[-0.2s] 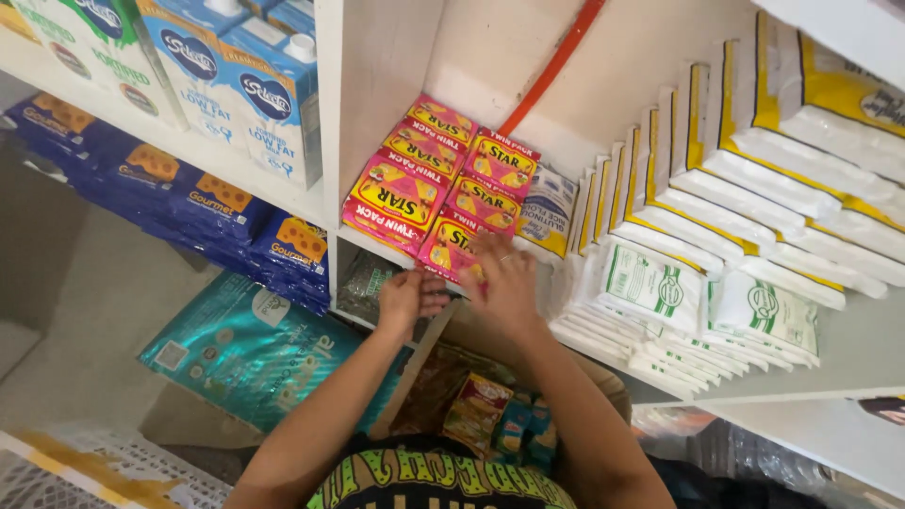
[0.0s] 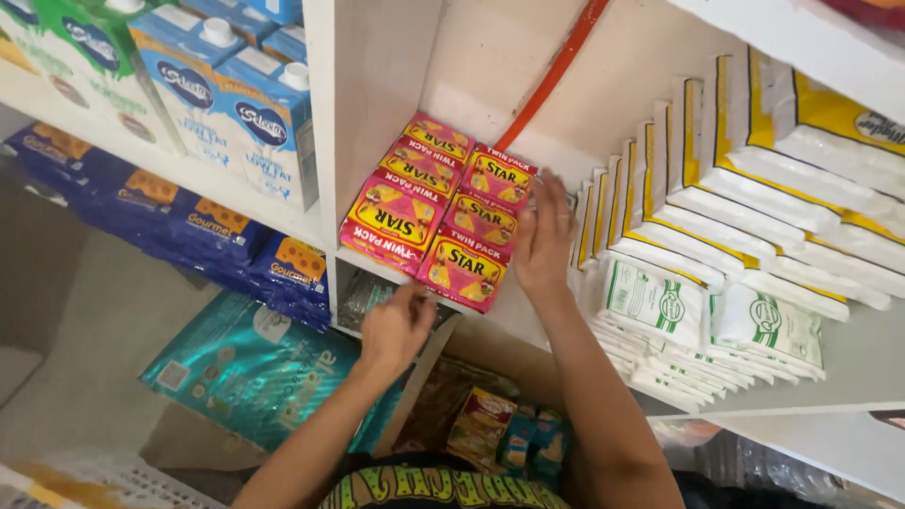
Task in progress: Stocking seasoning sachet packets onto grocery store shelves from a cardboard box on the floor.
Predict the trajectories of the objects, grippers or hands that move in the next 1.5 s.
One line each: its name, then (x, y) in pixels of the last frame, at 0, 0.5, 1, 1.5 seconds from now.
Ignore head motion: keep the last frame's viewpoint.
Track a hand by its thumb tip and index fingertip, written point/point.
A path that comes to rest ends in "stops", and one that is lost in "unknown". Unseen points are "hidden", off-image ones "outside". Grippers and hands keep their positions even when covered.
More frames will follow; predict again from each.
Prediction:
left hand: (429, 291)/(430, 301) (466, 157)/(465, 125) (458, 188)/(451, 163) (448, 211)/(445, 178)
right hand: (521, 211)/(530, 181) (501, 160)/(517, 131) (483, 184)/(495, 160) (453, 269)/(464, 231)

